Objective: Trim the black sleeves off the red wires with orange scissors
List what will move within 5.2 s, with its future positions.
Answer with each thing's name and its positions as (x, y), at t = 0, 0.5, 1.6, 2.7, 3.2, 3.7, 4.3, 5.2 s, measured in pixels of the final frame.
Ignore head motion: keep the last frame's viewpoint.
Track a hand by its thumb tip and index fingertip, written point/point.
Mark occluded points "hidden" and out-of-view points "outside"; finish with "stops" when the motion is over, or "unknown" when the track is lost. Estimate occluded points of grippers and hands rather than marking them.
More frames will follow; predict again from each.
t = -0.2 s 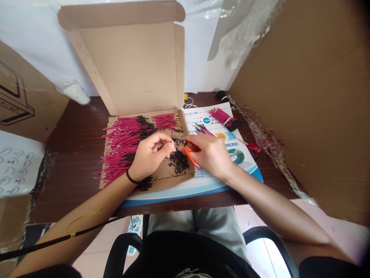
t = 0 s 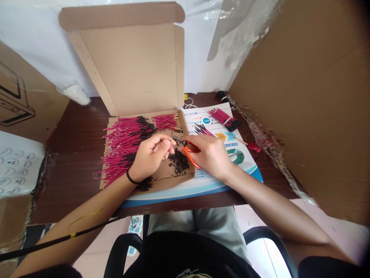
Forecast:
left hand: (173, 140)/(174, 145) (168, 140)/(176, 144) (177, 144)/(172, 146) (177, 144)/(170, 145) (175, 145)/(173, 144) (177, 147)/(173, 145) (175, 146)/(171, 147) (173, 144)/(171, 142)
right hand: (183, 147)/(180, 138) (183, 148)/(180, 139) (183, 148)/(180, 142) (183, 147)/(180, 141) (183, 148)/(180, 141) (182, 149)/(181, 145) (182, 149)/(180, 145) (179, 157)/(175, 142)

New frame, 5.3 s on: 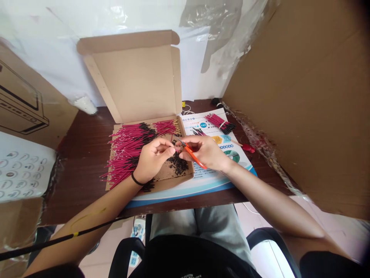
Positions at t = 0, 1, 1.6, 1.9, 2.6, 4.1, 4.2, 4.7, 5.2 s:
orange-handled scissors: (190, 151) (199, 136) (196, 140) (195, 140) (188, 151) (186, 155) stops
red wire with black sleeve: hidden hidden hidden (147, 137) (172, 148) stops
left hand: (176, 148)/(172, 147) (144, 143)/(146, 146) (148, 149)/(148, 152) (150, 138)/(149, 139) (175, 145)/(172, 147) (174, 149)/(175, 151) stops
right hand: (179, 158)/(175, 148) (198, 135)/(196, 132) (193, 138)/(192, 136) (192, 138)/(192, 135) (184, 151)/(179, 143) (183, 152)/(181, 148) (184, 151)/(182, 149) stops

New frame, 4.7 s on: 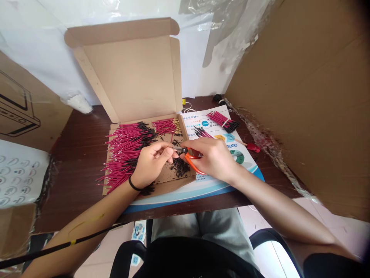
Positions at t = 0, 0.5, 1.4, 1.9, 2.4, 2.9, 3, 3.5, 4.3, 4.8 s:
red wire with black sleeve: (172, 150) (172, 151) (172, 150) (172, 149) (171, 150) (171, 150) (171, 150) (172, 151) (169, 146) (164, 144)
left hand: (174, 148)/(175, 151) (175, 150)/(175, 152) (175, 147)/(175, 152) (175, 149)/(175, 152) (175, 149)/(173, 150) (177, 150)/(172, 150) (177, 150)/(172, 150) (177, 151)/(172, 151) (168, 145)/(167, 144) (160, 136)/(163, 142)
right hand: (185, 152)/(182, 148) (187, 152)/(183, 150) (187, 152)/(183, 147) (187, 152)/(183, 147) (186, 152)/(181, 148) (186, 151)/(181, 142) (186, 152)/(181, 145) (185, 153)/(181, 149) (176, 160)/(172, 149) (179, 159)/(171, 146)

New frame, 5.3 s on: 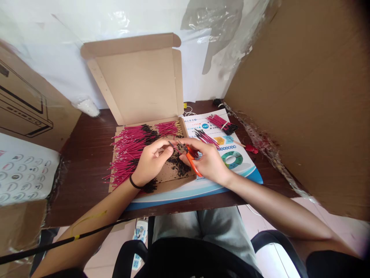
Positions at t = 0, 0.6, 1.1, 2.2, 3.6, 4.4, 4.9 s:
red wire with black sleeve: (172, 144) (173, 151) (174, 153) stops
left hand: (174, 147)/(176, 146) (176, 151)/(177, 150) (178, 153)/(176, 153) (178, 153)/(179, 152) (178, 154)/(180, 154) (178, 153)/(175, 155) (178, 154)/(176, 156)
right hand: (182, 155)/(176, 142) (188, 150)/(182, 139) (184, 156)/(183, 148) (187, 152)/(184, 145) (189, 154)/(185, 151) stops

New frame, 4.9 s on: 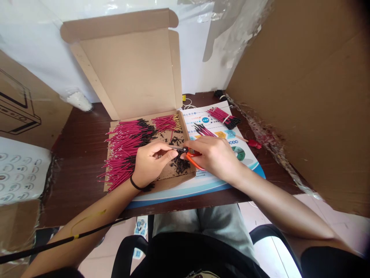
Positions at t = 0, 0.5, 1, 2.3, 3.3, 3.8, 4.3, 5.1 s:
left hand: (176, 150)/(174, 153) (176, 151)/(174, 152) (176, 151)/(176, 149) (175, 147)/(178, 146) (176, 150)/(176, 151) (176, 149)/(173, 148) (176, 151)/(172, 150) (174, 146)/(178, 146)

